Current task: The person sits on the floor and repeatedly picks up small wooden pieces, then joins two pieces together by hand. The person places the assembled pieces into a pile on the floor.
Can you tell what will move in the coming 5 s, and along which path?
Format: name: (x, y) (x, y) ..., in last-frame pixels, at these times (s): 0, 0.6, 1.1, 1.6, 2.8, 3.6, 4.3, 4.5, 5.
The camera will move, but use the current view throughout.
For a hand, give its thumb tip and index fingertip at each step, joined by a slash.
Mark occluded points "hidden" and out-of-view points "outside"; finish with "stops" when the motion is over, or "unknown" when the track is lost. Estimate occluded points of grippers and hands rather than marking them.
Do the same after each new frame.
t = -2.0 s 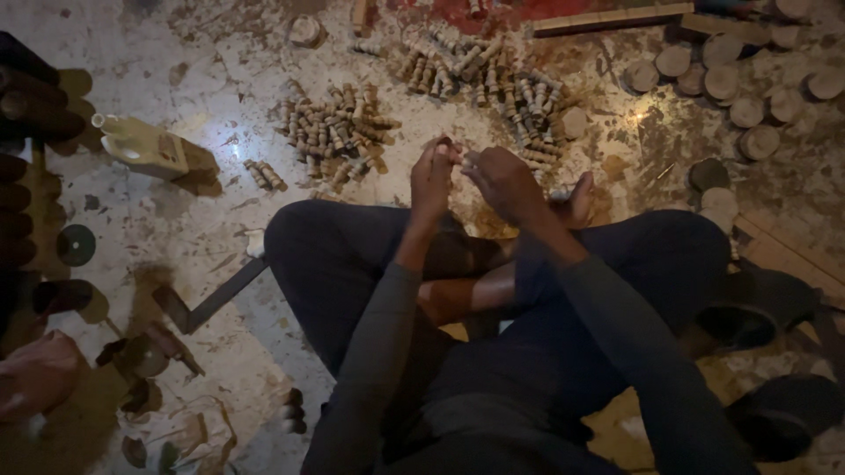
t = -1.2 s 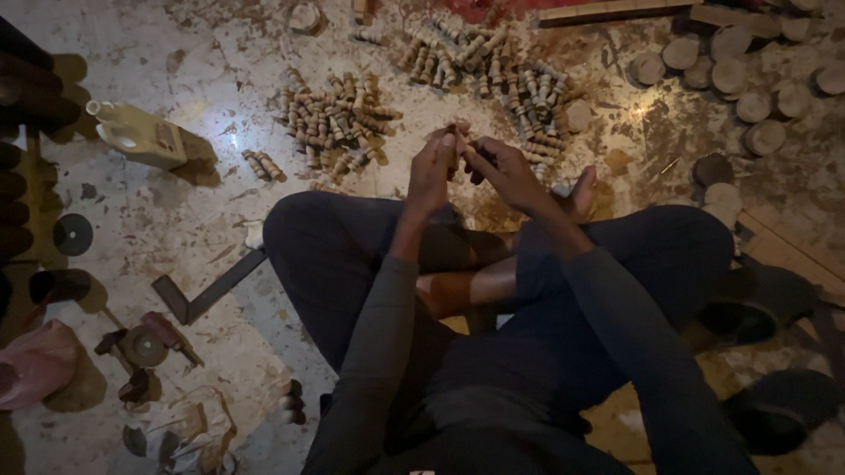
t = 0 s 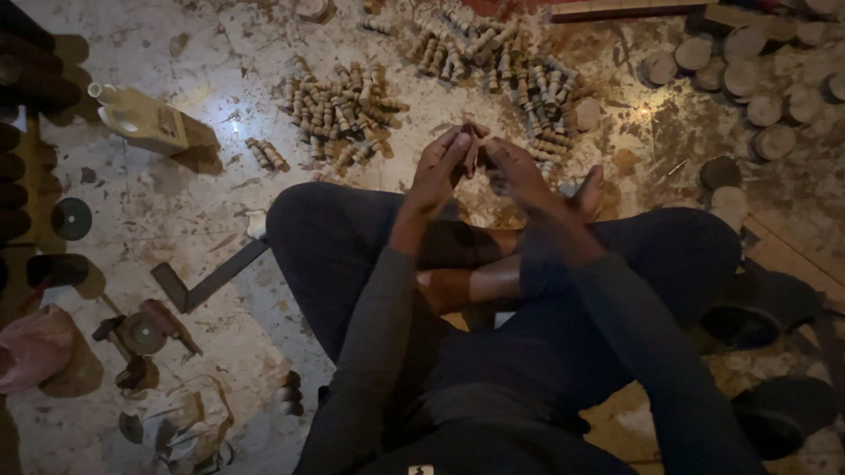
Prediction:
folded dark red sandpaper: (470, 140) (464, 138) (452, 137) (461, 140) (463, 143) (466, 143) (457, 150) (466, 146) (452, 137)
left hand: (462, 134)/(484, 130) (456, 131)/(473, 126) (443, 125)/(471, 115) (455, 132)/(473, 131) (459, 130)/(481, 132) (461, 131)/(481, 130) (451, 131)/(470, 141) (466, 134)/(482, 141) (439, 122)/(469, 121)
right hand: (494, 141)/(477, 152) (484, 146)/(481, 161) (501, 134)/(505, 171) (480, 151)/(478, 156) (481, 152)/(486, 150) (479, 150)/(479, 159) (474, 157)/(480, 152) (478, 162)/(475, 148) (493, 146)/(488, 141)

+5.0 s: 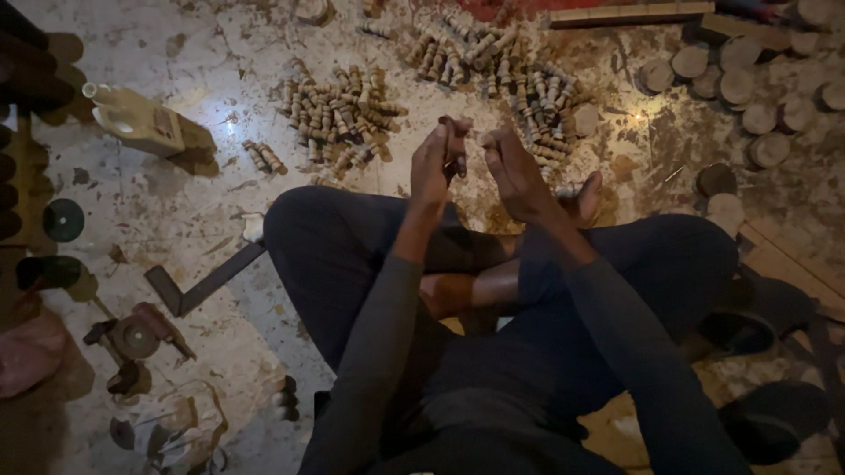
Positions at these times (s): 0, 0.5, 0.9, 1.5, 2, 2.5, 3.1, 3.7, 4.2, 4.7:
small turned wooden spindle: (490, 140) (483, 160) (484, 165) (478, 153) (488, 155) (479, 153) (478, 150) (483, 148) stops
folded dark red sandpaper: (450, 141) (477, 149) (471, 145) (469, 139) (460, 141) (461, 151) (457, 150) stops
left hand: (438, 126)/(467, 126) (475, 143)/(482, 133) (460, 138)/(483, 145) (463, 136)/(477, 140) (459, 137)/(473, 143) (462, 139)/(467, 132) stops
right hand: (491, 151)/(487, 145) (472, 188)/(470, 163) (484, 156)/(489, 183) (472, 166)/(474, 169) (479, 161)/(489, 150) (478, 162)/(481, 150) (475, 159)/(479, 145) (480, 150)/(477, 145) (476, 150)/(475, 163) (482, 153)/(488, 140)

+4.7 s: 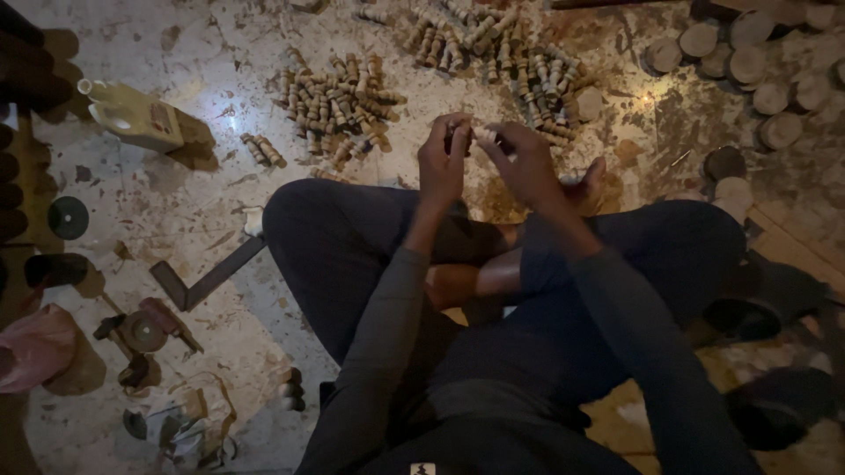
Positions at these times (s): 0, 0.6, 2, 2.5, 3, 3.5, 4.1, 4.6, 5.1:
small turned wooden spindle: (486, 135) (486, 134) (481, 141) (475, 139) (481, 150) (469, 141) stops
folded dark red sandpaper: (453, 136) (451, 139) (465, 134) (461, 128) (468, 131) (463, 141) (470, 153) stops
left hand: (462, 125)/(465, 116) (461, 126)/(463, 117) (465, 130)/(467, 105) (460, 129)/(470, 140) (466, 128)/(478, 126) (453, 125)/(465, 124) stops
right hand: (483, 141)/(489, 127) (480, 139)/(485, 134) (482, 150)/(481, 145) (480, 154)/(480, 141) (478, 133)/(479, 166) (477, 137)/(464, 157) (469, 152)/(465, 153) (466, 149)/(459, 161) (472, 154)/(466, 158)

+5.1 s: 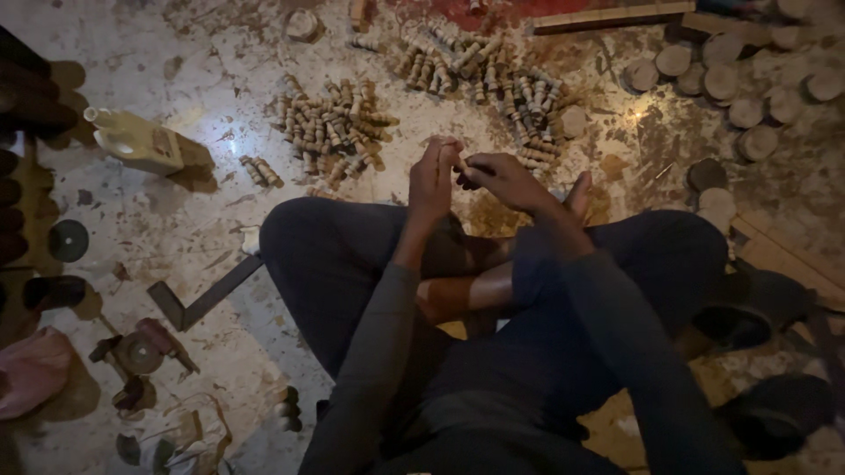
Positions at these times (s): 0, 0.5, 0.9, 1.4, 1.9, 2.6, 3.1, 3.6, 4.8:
small turned wooden spindle: (463, 162) (462, 163) (460, 162) (465, 159) (471, 158) (464, 162) (465, 157) (468, 157) (471, 144)
folded dark red sandpaper: (461, 172) (460, 175) (442, 162) (461, 164) (463, 154) (453, 156) (448, 153) (446, 149) (433, 147)
left hand: (448, 147)/(456, 142) (449, 149)/(454, 146) (436, 144)/(455, 155) (453, 147)/(458, 148) (462, 150)/(467, 140) (452, 147)/(456, 143) (448, 139)/(456, 159) (444, 144)/(455, 145) (425, 135)/(449, 130)
right hand: (464, 171)/(458, 176) (464, 171)/(456, 175) (464, 176)/(466, 169) (471, 172)/(475, 167) (471, 169)/(474, 162) (467, 172)/(463, 164) (472, 168)/(473, 163) (467, 167)/(471, 159) (470, 153)/(471, 140)

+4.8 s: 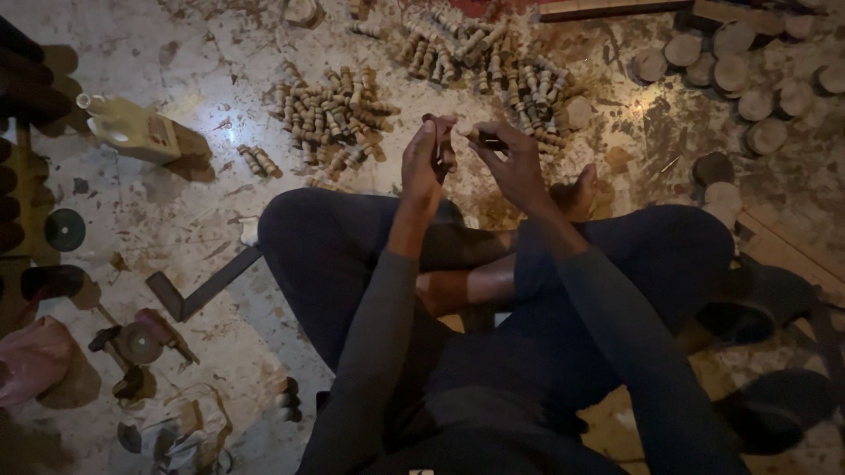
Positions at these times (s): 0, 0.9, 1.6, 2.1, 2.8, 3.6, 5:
folded dark red sandpaper: (434, 137) (453, 144) (455, 140) (455, 143) (452, 144) (453, 143) (440, 156)
left hand: (427, 125)/(452, 120) (446, 130)/(468, 124) (448, 127)/(471, 116) (451, 134)/(463, 124) (453, 134)/(471, 129) (450, 131)/(468, 127) (431, 130)/(451, 134)
right hand: (472, 144)/(474, 131) (471, 154)/(469, 146) (476, 145)/(471, 153) (475, 152)/(475, 147) (478, 152)/(477, 151) (482, 145)/(481, 139) (472, 146)/(476, 138)

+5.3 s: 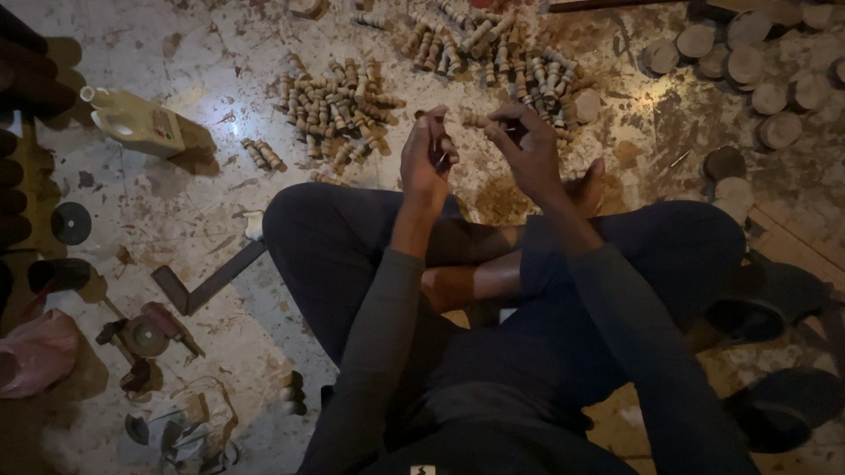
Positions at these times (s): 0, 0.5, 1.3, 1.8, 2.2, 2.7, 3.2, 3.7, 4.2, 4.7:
small turned wooden spindle: (481, 121) (480, 133) (483, 132) (499, 124) (488, 130) (481, 139) stops
folded dark red sandpaper: (432, 139) (451, 136) (459, 132) (449, 127) (453, 130) (451, 136) stops
left hand: (418, 120)/(443, 109) (458, 129)/(463, 117) (456, 128)/(467, 113) (450, 125)/(458, 110) (452, 122)/(464, 103) (460, 130)/(465, 111) (452, 130)/(457, 120) stops
right hand: (489, 126)/(491, 121) (477, 137)/(482, 131) (486, 135)/(498, 122) (500, 120)/(500, 97) (484, 141)/(496, 118) (483, 138)/(475, 150) (482, 146)/(479, 143) (476, 150)/(476, 143) (480, 138)/(475, 148) (477, 135)/(466, 140)

